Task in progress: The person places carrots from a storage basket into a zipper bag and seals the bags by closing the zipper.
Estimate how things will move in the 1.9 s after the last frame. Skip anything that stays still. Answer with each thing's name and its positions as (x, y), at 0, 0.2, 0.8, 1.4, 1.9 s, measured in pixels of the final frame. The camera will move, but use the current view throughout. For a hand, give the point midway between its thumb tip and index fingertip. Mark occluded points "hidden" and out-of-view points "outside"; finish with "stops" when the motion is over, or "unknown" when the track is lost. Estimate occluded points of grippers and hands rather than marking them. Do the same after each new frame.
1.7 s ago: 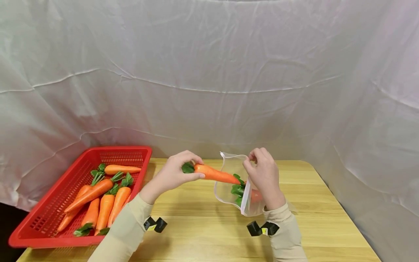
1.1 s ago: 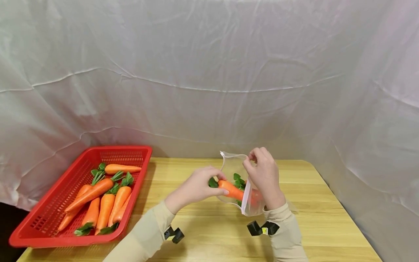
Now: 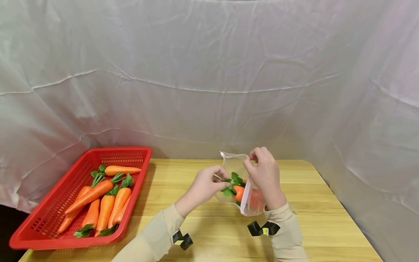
orange carrot with green leaves: (245, 195) (247, 196) (255, 200) hidden hidden
left hand: (230, 183) (230, 182) (237, 184) (221, 183) unknown

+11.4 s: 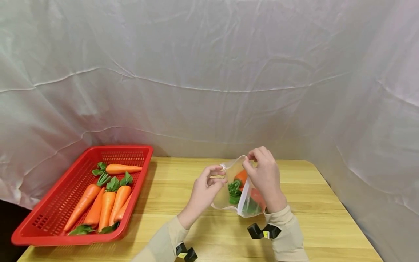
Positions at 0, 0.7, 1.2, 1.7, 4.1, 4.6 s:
slender orange carrot with green leaves: (122, 210) (122, 210) (122, 210) (122, 210) hidden (121, 194)
left hand: (225, 174) (219, 173) (202, 171) (176, 170) unknown

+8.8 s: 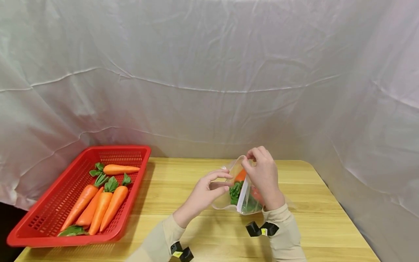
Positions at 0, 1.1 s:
left hand: (231, 183) (200, 186)

